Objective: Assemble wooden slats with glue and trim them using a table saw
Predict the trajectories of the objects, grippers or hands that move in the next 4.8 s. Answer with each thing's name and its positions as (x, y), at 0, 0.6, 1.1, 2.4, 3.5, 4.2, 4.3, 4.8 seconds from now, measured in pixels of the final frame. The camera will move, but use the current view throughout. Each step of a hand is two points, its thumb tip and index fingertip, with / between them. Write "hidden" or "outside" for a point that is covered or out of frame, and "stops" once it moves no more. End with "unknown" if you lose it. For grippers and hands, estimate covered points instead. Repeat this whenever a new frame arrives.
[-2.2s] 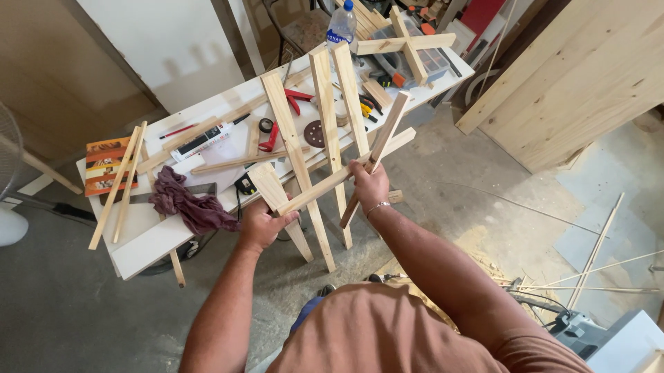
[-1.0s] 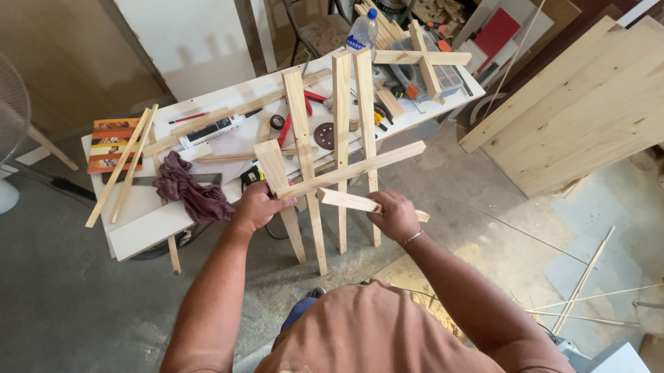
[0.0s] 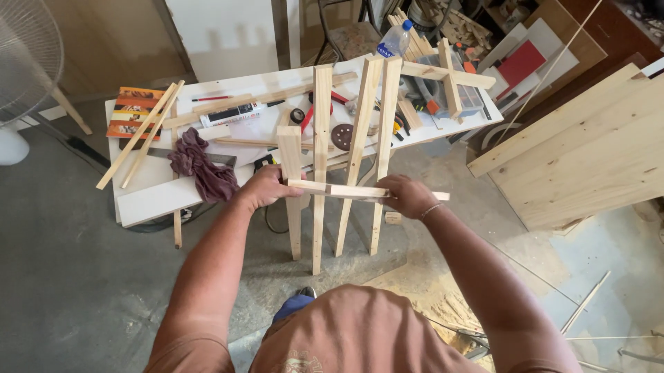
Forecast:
tapered wooden leg: (293, 192) (305, 197) (309, 193) (303, 191) (284, 177) (280, 165) (268, 164) (268, 164)
plain wooden slat: (316, 188) (348, 203) (356, 192) (354, 186) (368, 208) (386, 257) (386, 248) (366, 237)
wooden slat with a knot: (386, 194) (376, 211) (394, 191) (395, 175) (378, 200) (395, 254) (396, 249) (386, 249)
left hand: (301, 196)/(301, 176) (313, 204)/(314, 184) (315, 200)/(318, 179) (316, 201)/(309, 184) (291, 161)/(285, 155) (291, 134)/(281, 131) (279, 137)/(265, 135) (361, 218)/(360, 219)
right hand: (380, 201)/(374, 185) (369, 220)/(367, 208) (383, 199)/(381, 188) (380, 186)/(381, 175) (384, 225)/(388, 217) (388, 269)/(392, 267) (385, 260)/(389, 258) (377, 235)/(370, 235)

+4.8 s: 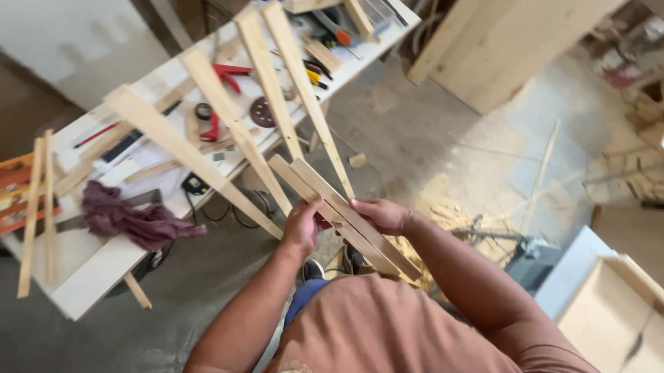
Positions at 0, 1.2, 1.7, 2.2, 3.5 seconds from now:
plain wooden slat: (332, 214) (507, 337) (571, 358) (587, 349) (620, 372)
wooden slat with a knot: (355, 219) (551, 357) (580, 369) (596, 350) (624, 366)
left hand: (319, 197)/(320, 196) (499, 328)/(500, 308) (556, 352)/(545, 344) (581, 317)/(572, 313) (569, 333)/(561, 312)
right hand: (340, 211)/(334, 211) outside/(547, 365) outside outside outside

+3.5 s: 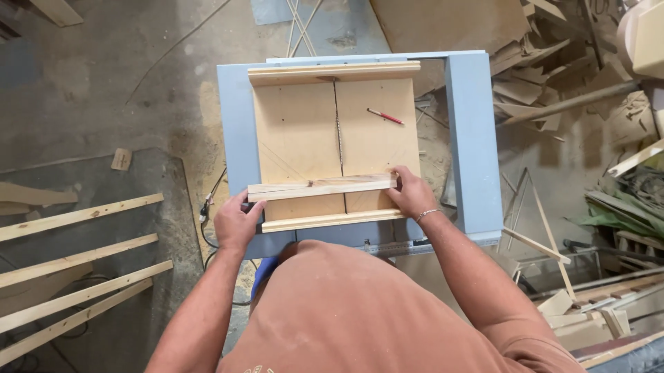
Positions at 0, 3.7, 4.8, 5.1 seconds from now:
pair of pale wooden slats: hidden outside (308, 149) (324, 165)
left hand: (263, 204)/(249, 190) (326, 150)/(323, 155) (330, 172)/(339, 137) (311, 174)/(316, 146)
right hand: (388, 190)/(392, 172) (610, 91)/(594, 77) (377, 201)/(382, 176) (404, 178)/(413, 160)

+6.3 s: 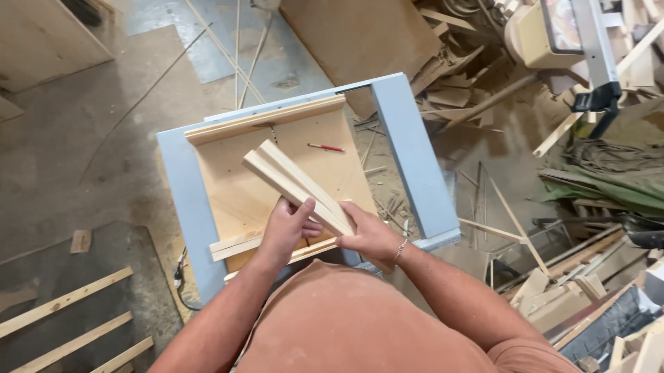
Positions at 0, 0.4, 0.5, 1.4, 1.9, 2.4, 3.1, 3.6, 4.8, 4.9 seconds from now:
plain wooden slat: (244, 247) (244, 247) (244, 247) (293, 228) (287, 231) (287, 231) (287, 231) (286, 227) (248, 222) (262, 221)
wooden slat with a knot: (242, 239) (242, 239) (242, 239) (292, 220) (280, 211) (283, 211) (284, 216) (280, 212) (297, 231) (300, 229)
pair of pale wooden slats: (314, 203) (431, 166) (429, 172) stops
left hand: (312, 201)/(305, 199) (259, 204)/(259, 201) (250, 209)/(247, 206) (254, 247)/(250, 230) (229, 235)/(212, 219) (214, 222)/(213, 213) (208, 212)/(207, 246) (217, 241)/(219, 263) (270, 218)/(266, 209) (283, 224)/(280, 214)
right hand: (330, 244)/(333, 204) (426, 192)/(441, 177) (428, 186)/(444, 174) (332, 221)/(338, 204) (338, 211)/(341, 190) (355, 181)/(355, 180) (340, 180)/(357, 206) (344, 199)/(357, 212) (336, 231)/(336, 220) (336, 231)/(342, 220)

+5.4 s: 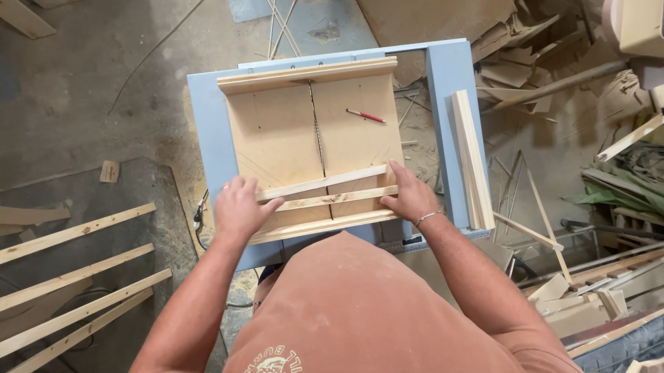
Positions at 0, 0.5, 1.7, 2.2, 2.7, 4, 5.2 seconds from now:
plain wooden slat: (322, 183) (321, 205) (325, 200) (325, 205) (328, 208) (321, 180) (323, 176)
wooden slat with a knot: (329, 200) (324, 214) (330, 209) (328, 214) (332, 216) (328, 187) (326, 188)
pair of pale wooden slats: (472, 160) (472, 160) (472, 160) (467, 160) (376, 186) (384, 137) (328, 209)
left hand: (281, 204)/(260, 186) (266, 225)/(255, 214) (264, 222)/(257, 217) (255, 205)/(247, 196) (305, 228)/(302, 205) (264, 202)/(251, 192) (259, 218)/(256, 219)
right hand: (381, 202)/(391, 163) (388, 205)/(392, 189) (406, 187)/(406, 179) (461, 183)/(468, 183) (408, 219)/(397, 214) (397, 188)/(403, 175) (393, 197)/(395, 190)

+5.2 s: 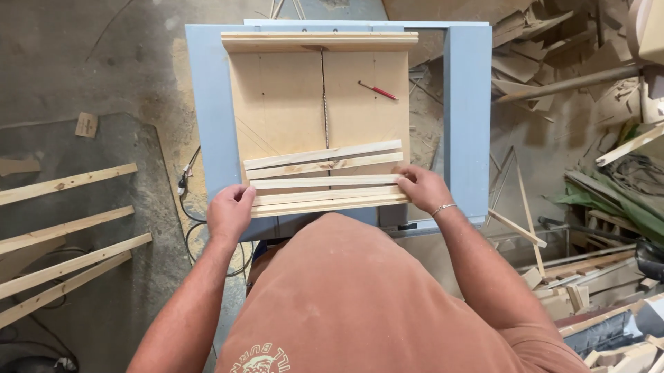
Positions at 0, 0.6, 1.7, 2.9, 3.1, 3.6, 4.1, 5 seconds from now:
plain wooden slat: (324, 153) (324, 153) (328, 168) stops
wooden slat with a knot: (326, 166) (326, 166) (329, 178) (331, 173) (328, 167) (329, 180) stops
left hand: (254, 191)/(251, 192) (254, 193)/(251, 199) (247, 178)/(248, 170) (248, 182)/(247, 185) (240, 179)/(239, 176) (249, 194)/(251, 181) (253, 191)/(247, 171) (246, 178)/(248, 173)
right hand: (396, 182)/(397, 175) (397, 182)/(396, 176) (406, 169)/(402, 161) (413, 164)/(413, 168) (414, 164)/(415, 157) (407, 181)/(404, 167) (404, 178)/(407, 159) (409, 168)/(402, 159)

